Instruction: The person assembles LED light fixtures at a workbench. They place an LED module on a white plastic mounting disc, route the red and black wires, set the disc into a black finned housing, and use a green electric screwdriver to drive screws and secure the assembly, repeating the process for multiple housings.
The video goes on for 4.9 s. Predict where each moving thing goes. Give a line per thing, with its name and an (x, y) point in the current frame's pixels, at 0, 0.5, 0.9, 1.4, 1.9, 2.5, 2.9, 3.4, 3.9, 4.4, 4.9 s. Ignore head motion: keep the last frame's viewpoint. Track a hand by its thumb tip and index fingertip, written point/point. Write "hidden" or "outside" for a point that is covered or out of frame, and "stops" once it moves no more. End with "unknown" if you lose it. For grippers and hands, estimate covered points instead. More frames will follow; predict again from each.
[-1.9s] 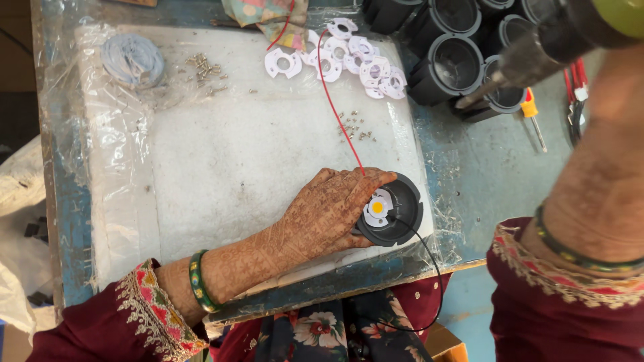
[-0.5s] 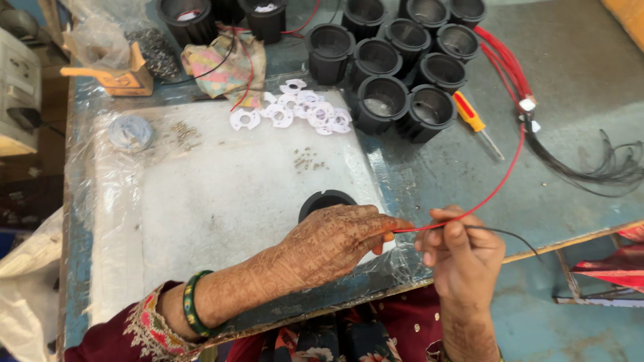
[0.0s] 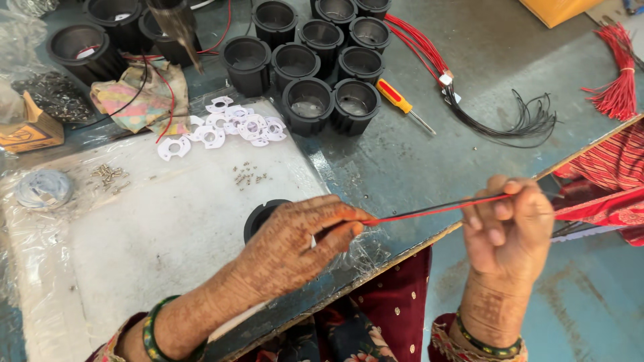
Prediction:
black housing with wired LED: (268, 221) (268, 221) (268, 221) (281, 250) (283, 240) (284, 224) (284, 219) (285, 219) (282, 218) (280, 221) (258, 232)
left hand: (359, 231)/(371, 221) (300, 185)/(308, 182) (250, 171)/(275, 169) (132, 204)/(168, 187) (254, 266)/(264, 249) (263, 246)/(269, 229) (265, 242)/(270, 227) (264, 242)/(268, 226) (272, 243)/(274, 228) (267, 247)/(270, 229) (263, 242)/(261, 240)
right hand: (537, 198)/(511, 201) (345, 240)/(351, 192) (330, 230)/(333, 192) (278, 294)/(293, 214) (271, 275)/(285, 207) (275, 260)/(287, 195) (277, 250)/(287, 192) (276, 252)/(287, 190) (275, 248)/(284, 191) (273, 253)/(285, 195) (278, 266)/(265, 206)

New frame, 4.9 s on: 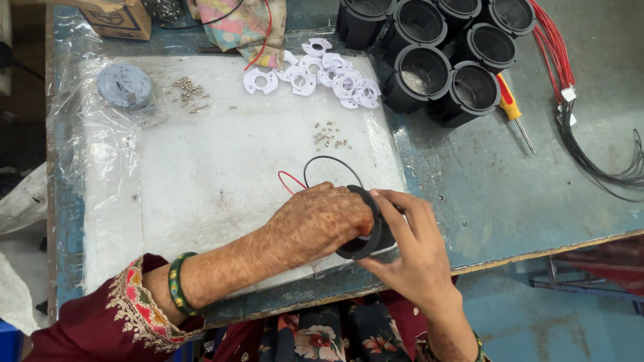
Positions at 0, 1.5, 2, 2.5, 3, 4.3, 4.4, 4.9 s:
black housing with wired LED: (364, 222) (353, 175) (338, 189) (348, 258) (356, 280) (355, 287) (351, 291) (326, 334)
left hand: (361, 232)/(360, 229) (322, 225)/(346, 143) (328, 229)/(348, 161) (326, 294)/(376, 226) (330, 317)/(383, 246) (335, 344)/(391, 271) (331, 347)/(386, 277) outside/(369, 306)
right hand: (365, 258)/(379, 197) (405, 212)/(402, 209) (480, 265)/(476, 259) (500, 322)/(496, 320) (478, 328)/(476, 330) (395, 297)/(394, 289) (391, 297)/(390, 295) (375, 288)/(374, 273)

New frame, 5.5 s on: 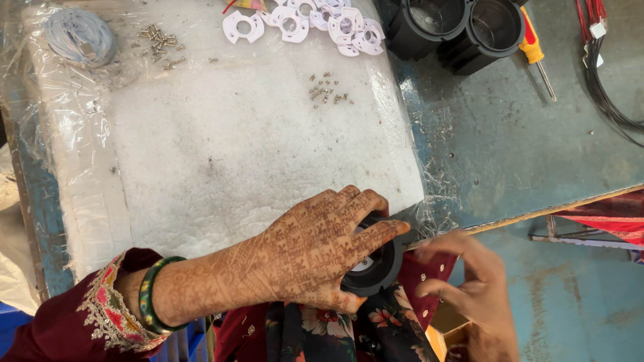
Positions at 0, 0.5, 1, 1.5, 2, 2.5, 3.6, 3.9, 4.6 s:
black housing with wired LED: (370, 257) (375, 193) (386, 192) (379, 185) (378, 194) (378, 188) (367, 187) (365, 188) (371, 181)
left hand: (346, 311)/(399, 227) (368, 231)/(386, 189) (371, 215)/(385, 188) (359, 185)/(368, 157) (359, 198)/(373, 176) (359, 187)/(367, 162) (348, 242)/(356, 218) (345, 236)/(352, 213) (354, 217)/(359, 194)
right hand: (410, 292)/(414, 240) (348, 225)/(390, 159) (353, 211)/(389, 155) (347, 210)/(388, 154) (340, 215)/(391, 160) (342, 211)/(390, 156) (346, 207)/(386, 158) (342, 210)/(384, 160) (349, 201)/(384, 150)

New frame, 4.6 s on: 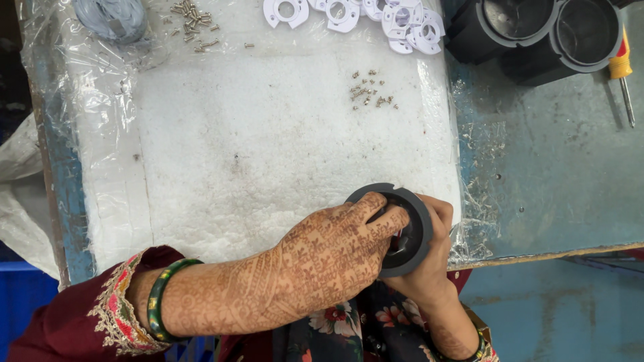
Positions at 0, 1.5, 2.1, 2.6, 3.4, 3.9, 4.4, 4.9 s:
black housing with wired LED: (392, 229) (398, 226) (404, 225) (393, 225) (384, 245) (380, 245) (367, 247) (357, 242)
left hand: (369, 277)/(378, 248) (374, 271)/(383, 246) (383, 260)/(393, 245) (368, 171)/(394, 182) (354, 261)/(352, 235) (351, 261)/(345, 234) (344, 218)/(354, 212) (336, 213)/(346, 208)
right hand: (366, 243)/(413, 201) (361, 251)/(415, 194) (363, 252)/(418, 194) (372, 249)/(418, 189) (357, 268)/(403, 207) (352, 268)/(399, 208) (345, 270)/(389, 209) (339, 269)/(380, 207)

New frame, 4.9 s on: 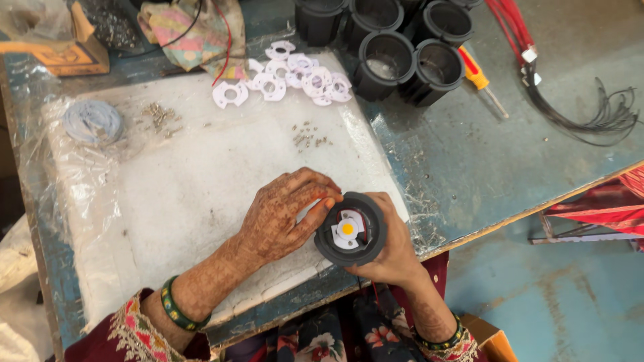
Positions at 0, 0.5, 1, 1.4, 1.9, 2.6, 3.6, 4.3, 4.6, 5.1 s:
black housing with wired LED: (350, 229) (355, 212) (411, 147) outside outside outside stops
empty black finned housing: (434, 71) (434, 71) (434, 71) (434, 71) (434, 71) (434, 71) (368, 181) (370, 196) (364, 187) (369, 191)
left hand: (328, 205)/(334, 200) (356, 243)/(367, 163) (348, 195)/(340, 127) (319, 176)/(327, 150) (292, 154)/(304, 129) (319, 192)/(327, 171) (351, 229)/(363, 145) (360, 217)/(354, 147) (346, 207)/(342, 139) (364, 112)/(354, 98)
right hand: (343, 259)/(360, 197) (352, 236)/(379, 172) (406, 173)/(429, 128) outside outside (435, 19)/outside (409, 170)/(416, 153) (380, 205)/(379, 138) (377, 194)/(367, 136) (416, 209)/(400, 148)

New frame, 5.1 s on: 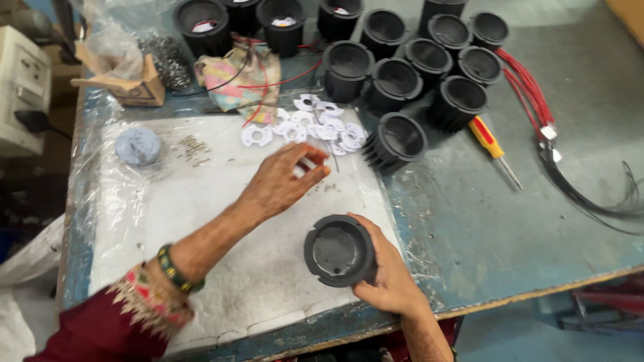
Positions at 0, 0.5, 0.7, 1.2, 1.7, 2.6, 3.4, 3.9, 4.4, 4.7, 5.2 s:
empty black finned housing: (340, 250) (317, 252) (311, 243) stops
white plastic mounting disc: hidden (321, 137) (294, 192) (278, 181) (281, 163) (283, 164) (281, 166) (275, 181) (264, 226) (261, 244) (264, 278)
LED module with red and black wires: hidden hidden hidden (528, 117) (518, 97) (521, 96) (534, 80) (605, 77) (496, 238) outside outside
left hand: (324, 175)/(319, 160) (328, 152)/(328, 123) (314, 208)/(300, 172) (288, 197)/(293, 168) (288, 177)/(289, 155) (289, 178)/(293, 156) (287, 179)/(292, 158) (276, 196)/(284, 174) (261, 239)/(269, 213) (254, 252)/(263, 228) (266, 283)/(279, 253)
right hand: (359, 284)/(352, 216) (376, 304)/(370, 233) (421, 264)/(430, 221) (542, 117)/(545, 120) (516, 100)/(526, 100) (522, 104)/(529, 100) (536, 90)/(536, 94) (611, 90)/(600, 96) outside outside outside

